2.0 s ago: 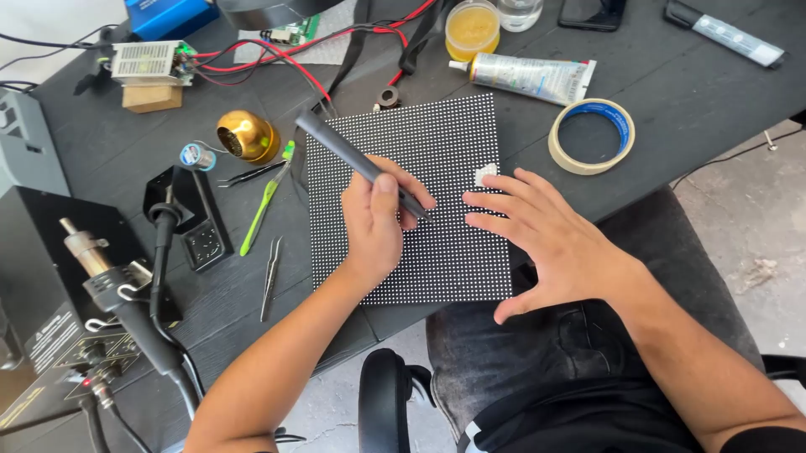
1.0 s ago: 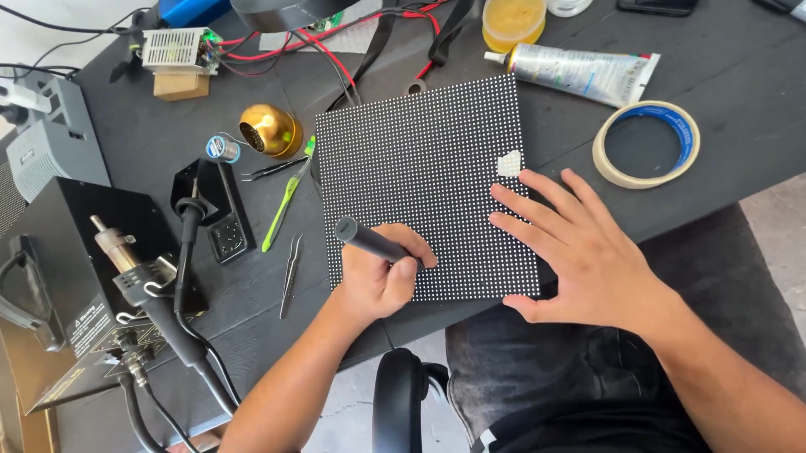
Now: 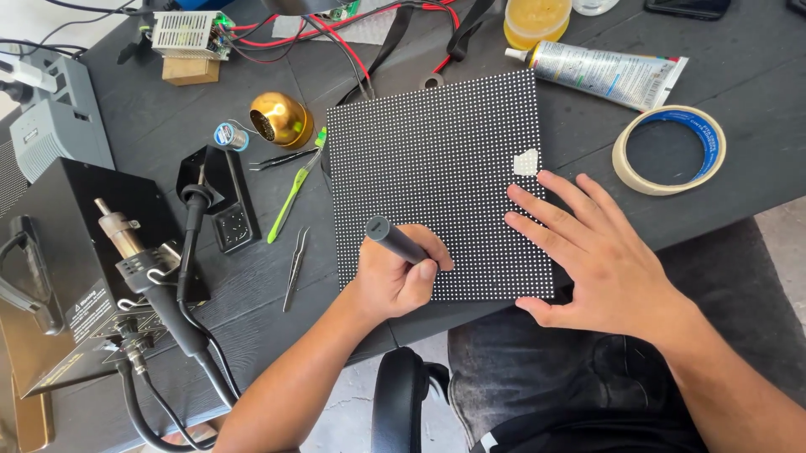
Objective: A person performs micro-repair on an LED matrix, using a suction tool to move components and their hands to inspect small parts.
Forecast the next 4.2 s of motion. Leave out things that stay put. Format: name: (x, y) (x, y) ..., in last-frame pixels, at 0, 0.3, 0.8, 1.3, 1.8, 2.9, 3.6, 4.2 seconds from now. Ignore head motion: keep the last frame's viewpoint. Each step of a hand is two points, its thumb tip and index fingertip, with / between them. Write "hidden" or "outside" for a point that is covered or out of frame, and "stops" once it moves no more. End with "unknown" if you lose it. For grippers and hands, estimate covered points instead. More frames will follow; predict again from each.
dark gray pen-shaped tool: (402, 244) (406, 250) (417, 261) (411, 259) (412, 266) (414, 269) (416, 262) (410, 258)
left hand: (431, 259)/(445, 259) (433, 265)/(447, 262) (443, 268)/(449, 267) (436, 270)/(446, 268) (436, 273)/(447, 270) (437, 281)/(430, 273) (438, 273)/(432, 270) (435, 270)/(427, 271)

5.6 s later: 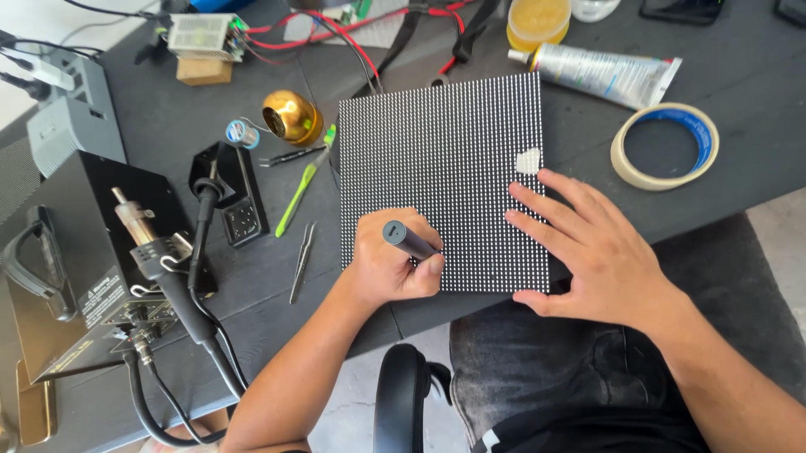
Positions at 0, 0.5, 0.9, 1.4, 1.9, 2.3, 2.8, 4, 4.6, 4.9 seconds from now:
dark gray pen-shaped tool: (411, 243) (408, 244) (416, 243) (421, 245) (430, 260) (425, 254) (421, 252) stops
left hand: (440, 252)/(433, 250) (443, 259)/(452, 248) (451, 254)/(455, 246) (453, 254)/(454, 248) (461, 262)/(457, 259) (458, 259)/(457, 256) stops

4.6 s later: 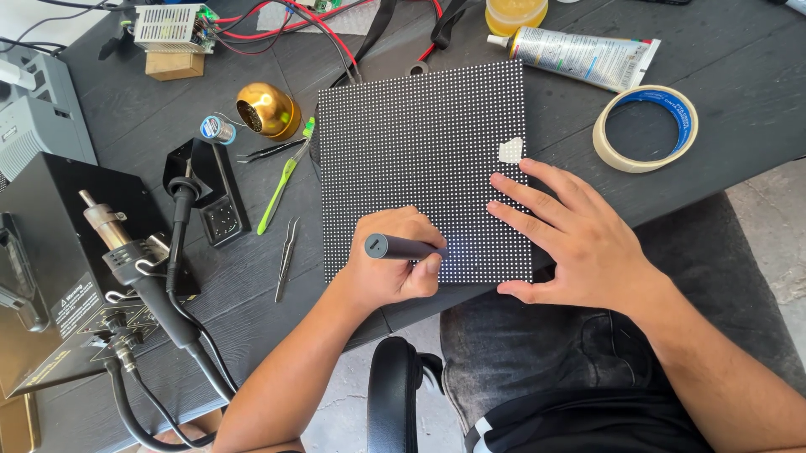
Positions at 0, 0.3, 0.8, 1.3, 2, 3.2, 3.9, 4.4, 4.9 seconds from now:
dark gray pen-shaped tool: (402, 248) (398, 248) (412, 249) (417, 252) (422, 257) (415, 253) (416, 256) (415, 260) (407, 253)
left hand: (438, 252)/(441, 247) (435, 254)/(436, 248) (450, 257)/(456, 246) (452, 257)/(456, 251) (458, 262)/(455, 257) (454, 264)/(454, 255) (453, 264)/(455, 254) (454, 264)/(457, 254) (444, 269)/(446, 266)

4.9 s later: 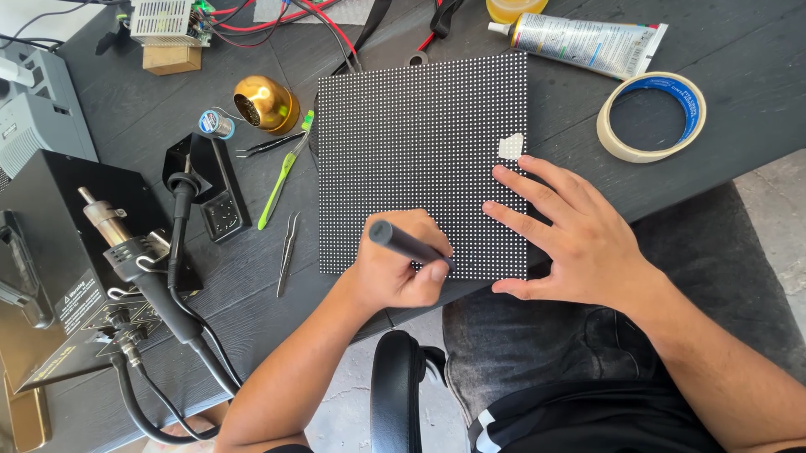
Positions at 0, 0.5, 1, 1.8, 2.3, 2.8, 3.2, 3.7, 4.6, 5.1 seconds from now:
dark gray pen-shaped tool: (408, 245) (421, 265) (425, 272) (432, 280) (431, 284) (428, 280) (426, 278) (423, 273) (407, 259) (405, 251)
left hand: (446, 261)/(448, 258) (455, 273)/(458, 271) (463, 277)/(458, 274) (464, 282)/(455, 277) (464, 284)/(455, 279) (463, 283)/(455, 277) (462, 282)/(456, 279) (462, 280)/(458, 276) (443, 274)/(450, 264) (438, 263)/(438, 261)
right hand: (487, 284)/(484, 205) (485, 277)/(484, 203) (485, 281)/(483, 204) (487, 300)/(482, 207) (483, 290)/(484, 205) (483, 290)/(484, 205) (483, 290)/(484, 205) (483, 290)/(484, 205) (487, 281)/(485, 204) (498, 267)/(489, 199)

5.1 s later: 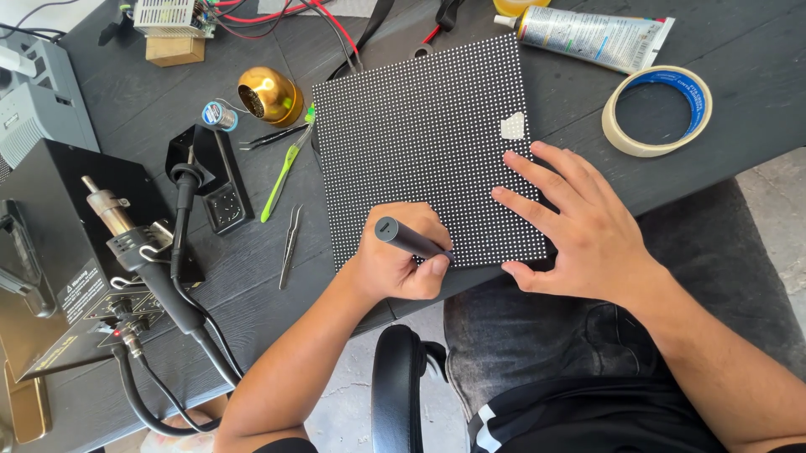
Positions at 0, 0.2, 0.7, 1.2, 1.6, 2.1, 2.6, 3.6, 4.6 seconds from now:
dark gray pen-shaped tool: (411, 240) (414, 245) (418, 245) (428, 262) stops
left hand: (444, 252)/(443, 251) (453, 258)/(452, 252) (451, 255)/(451, 253) (460, 264)/(451, 264) stops

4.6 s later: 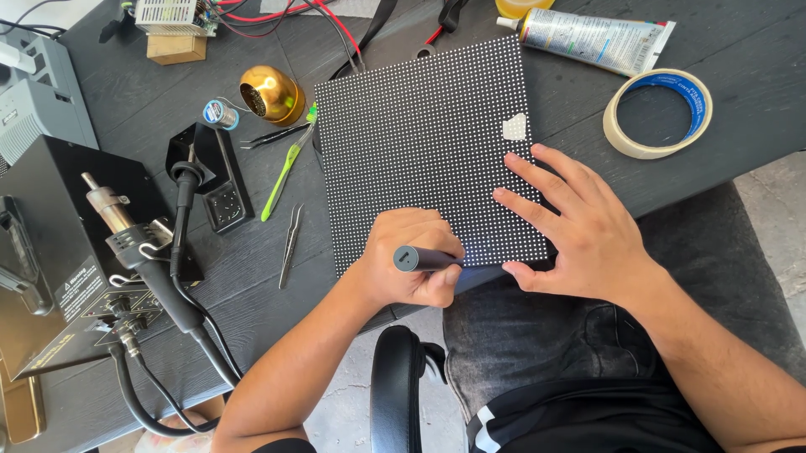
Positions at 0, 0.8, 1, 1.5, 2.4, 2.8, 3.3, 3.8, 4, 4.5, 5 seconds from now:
left hand: (459, 260)/(454, 263) (446, 252)/(438, 254) (447, 253)/(437, 256) (449, 258)/(438, 261) stops

